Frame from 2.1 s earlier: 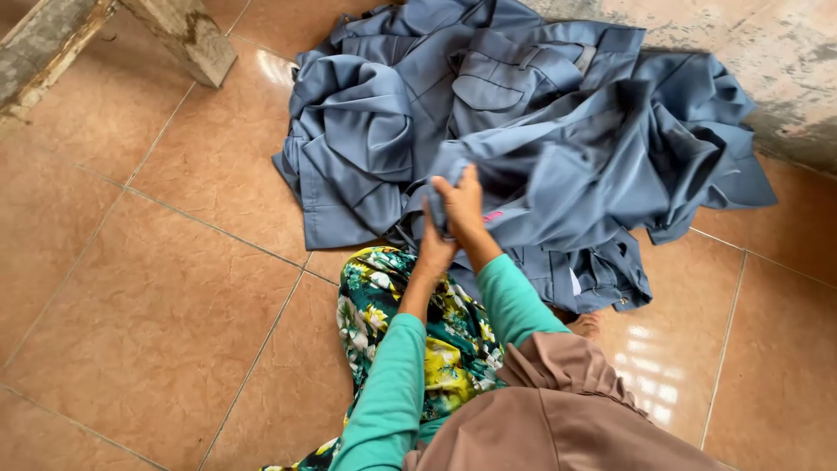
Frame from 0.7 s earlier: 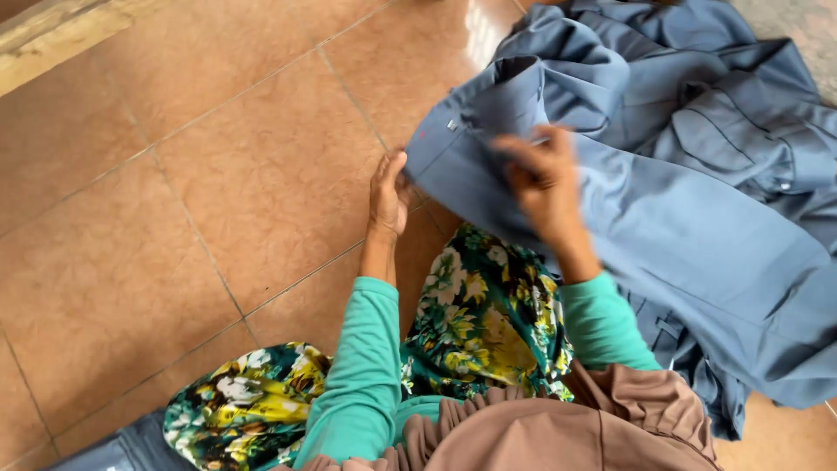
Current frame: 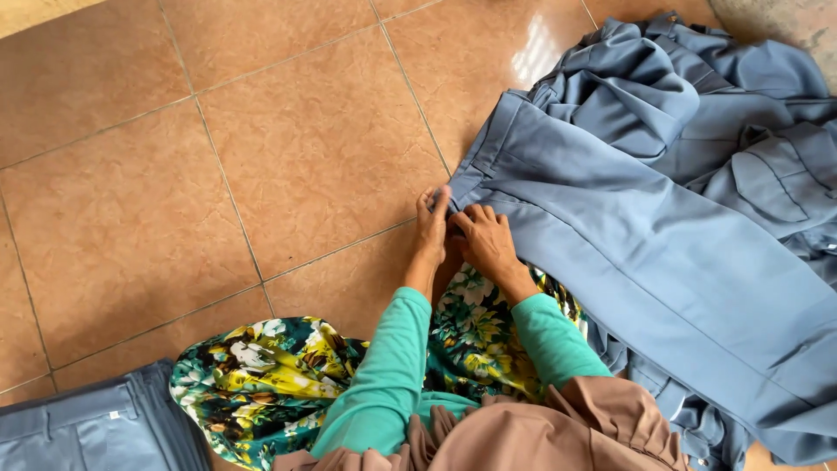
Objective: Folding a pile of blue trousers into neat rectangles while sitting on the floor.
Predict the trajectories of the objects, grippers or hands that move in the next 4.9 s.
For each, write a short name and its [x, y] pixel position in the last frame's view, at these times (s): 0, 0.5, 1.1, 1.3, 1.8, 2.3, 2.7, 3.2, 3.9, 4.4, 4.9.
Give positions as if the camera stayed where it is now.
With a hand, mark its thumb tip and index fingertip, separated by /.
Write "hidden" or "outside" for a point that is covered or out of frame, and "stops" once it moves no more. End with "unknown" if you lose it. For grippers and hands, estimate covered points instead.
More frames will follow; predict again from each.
blue trousers: [647, 262] [566, 206] [411, 187] [397, 191] [392, 190] [310, 225] [299, 223] [243, 222] [240, 237] [239, 238] [249, 240]
left hand: [445, 184]/[431, 187] [354, 183]/[345, 170] [194, 260]/[180, 254] [206, 262]/[190, 288] [335, 247]/[328, 249] [244, 317]/[197, 303] [332, 245]/[343, 262] [220, 228]/[248, 232] [216, 285]/[224, 303] [303, 271]/[288, 256] [312, 245]/[297, 235]
right hand: [458, 241]/[456, 222] [438, 227]/[424, 218] [367, 262]/[363, 260] [358, 259]/[355, 255] [380, 259]/[382, 260] [371, 265]/[373, 268] [386, 261]/[388, 264] [441, 218]/[440, 217] [450, 259]/[427, 248] [431, 222]/[456, 208] [446, 208]/[448, 190]

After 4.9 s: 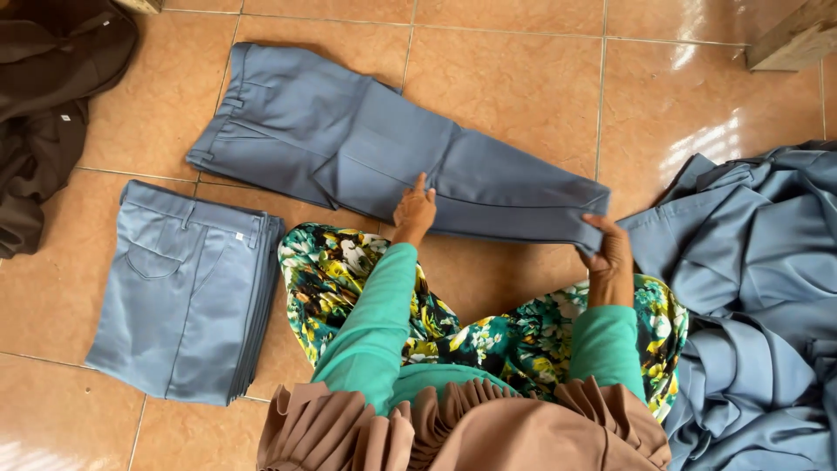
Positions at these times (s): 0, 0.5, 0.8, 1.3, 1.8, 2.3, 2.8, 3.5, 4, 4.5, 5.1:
blue trousers: [392, 154] [467, 188] [426, 163] [400, 162] [412, 168] [403, 163] [407, 163] [402, 168] [405, 173] [516, 179] [465, 185]
left hand: [432, 189]/[423, 174] [564, 246]/[563, 232] [465, 185]/[479, 189] [413, 199]/[409, 186] [410, 209]/[407, 194] [493, 215]/[499, 196] [491, 169]/[490, 146] [484, 206]/[477, 181] [435, 223]/[423, 201] [553, 234]/[541, 212] [417, 198]/[411, 192]
right hand: [579, 217]/[587, 204] [686, 221]/[682, 199] [515, 178]/[531, 138] [558, 217]/[567, 205] [571, 207]/[584, 198] [497, 201]/[505, 180] [509, 170]/[521, 147] [492, 203]/[505, 179] [559, 232]/[583, 218] [607, 165]/[635, 128] [478, 189]/[488, 174]

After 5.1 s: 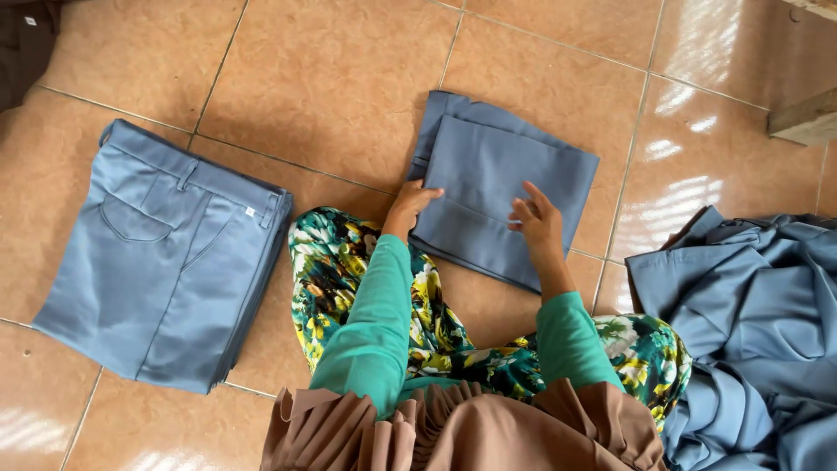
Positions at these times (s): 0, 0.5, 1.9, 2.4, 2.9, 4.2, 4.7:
left hand: [440, 193]/[431, 184] [469, 196]/[465, 169] [461, 132]/[460, 109] [423, 191]/[401, 164] [454, 201]/[420, 194] [425, 212]/[409, 211] [505, 256]/[478, 259]
right hand: [517, 199]/[527, 184] [524, 220]/[535, 202] [564, 165]/[585, 149] [533, 209]/[545, 187] [494, 286]/[521, 233] [547, 244]/[543, 249] [529, 233]/[529, 240]

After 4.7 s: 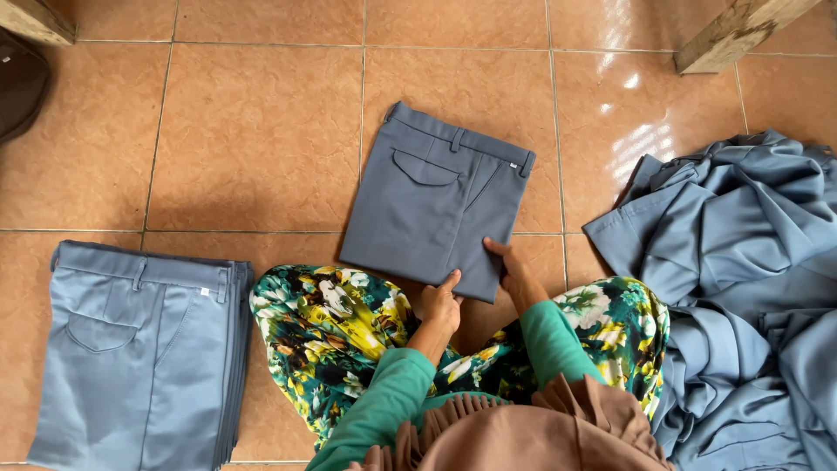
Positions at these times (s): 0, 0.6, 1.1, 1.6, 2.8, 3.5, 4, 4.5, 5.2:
blue trousers: [438, 203] [431, 222] [155, 258] [117, 393] [73, 429] [212, 326] stops
blue trousers: hidden hidden hidden hidden hidden hidden hidden outside [784, 461]
left hand: [462, 263]/[442, 272] [430, 269]/[412, 264] [139, 305]/[122, 288] [182, 452]/[151, 454] [221, 349]/[185, 340] [308, 253]/[278, 234] [562, 239]/[556, 210] [755, 465]/[784, 449] [772, 437]/[747, 362]
right hand: [480, 234]/[486, 239] [508, 186]/[515, 185] [277, 131]/[274, 92] [221, 310]/[235, 263] [220, 334]/[186, 311] [335, 244]/[325, 209] [569, 249]/[601, 224] [747, 464]/outside [701, 407]/[717, 390]

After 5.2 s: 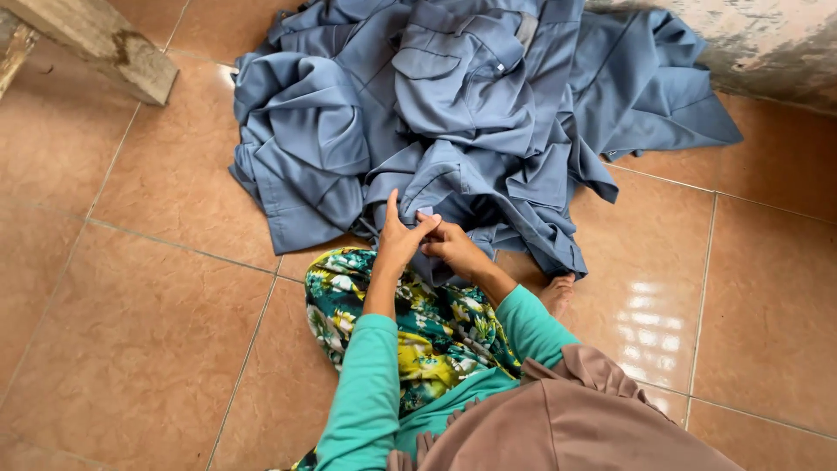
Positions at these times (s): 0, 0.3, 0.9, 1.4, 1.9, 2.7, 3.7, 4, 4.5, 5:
blue trousers: [471, 209] [471, 219] [425, 186] [386, 208] [392, 212] [353, 222] [320, 238] [285, 269] [256, 318] [243, 318]
left hand: [444, 217]/[399, 192] [434, 241]/[417, 200] [345, 213]/[328, 170] [266, 267]/[271, 241] [304, 239]/[302, 225] [274, 305]/[269, 307] [184, 378]/[203, 385] [162, 437]/[181, 444] outside [210, 420]/[237, 417]
right hand: [419, 249]/[408, 232] [485, 220]/[468, 211] [445, 66]/[451, 12] [342, 267]/[322, 207] [383, 207]/[379, 197] [263, 260]/[263, 259] [298, 319]/[281, 313] [264, 355]/[244, 353] [252, 412]/[239, 413] [277, 363]/[267, 364]

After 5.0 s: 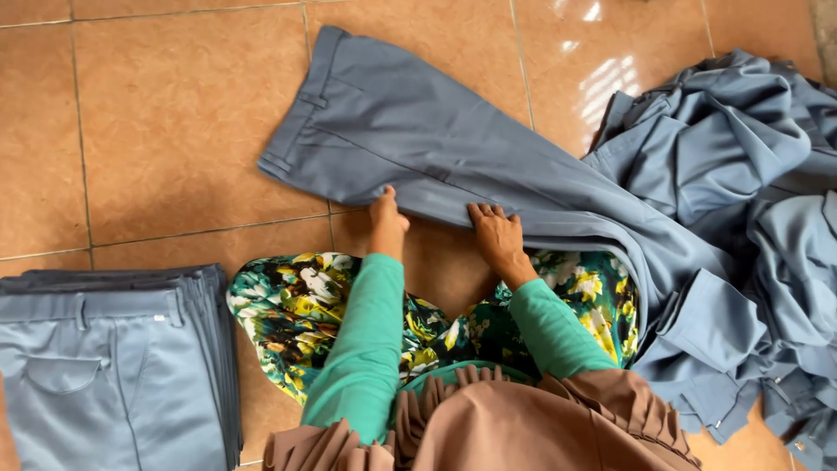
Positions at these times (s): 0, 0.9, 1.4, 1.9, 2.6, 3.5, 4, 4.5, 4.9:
blue trousers: [504, 170] [369, 176] [368, 161] [303, 89] [325, 153] [320, 152] [316, 155] [317, 157] [332, 152]
left hand: [388, 183]/[386, 201] [283, 227]/[248, 206] [360, 187]/[363, 203] [228, 51]/[233, 61] [310, 207]/[276, 217] [365, 222]/[363, 216] [427, 213]/[434, 185] [476, 177]/[455, 187] [441, 148]/[415, 138]
right hand: [478, 222]/[469, 211] [416, 231]/[398, 211] [464, 232]/[462, 214] [545, 104]/[536, 92] [548, 187]/[546, 174] [511, 181]/[517, 172] [515, 167]/[530, 163] [517, 170]/[514, 153] [529, 125]/[556, 100]

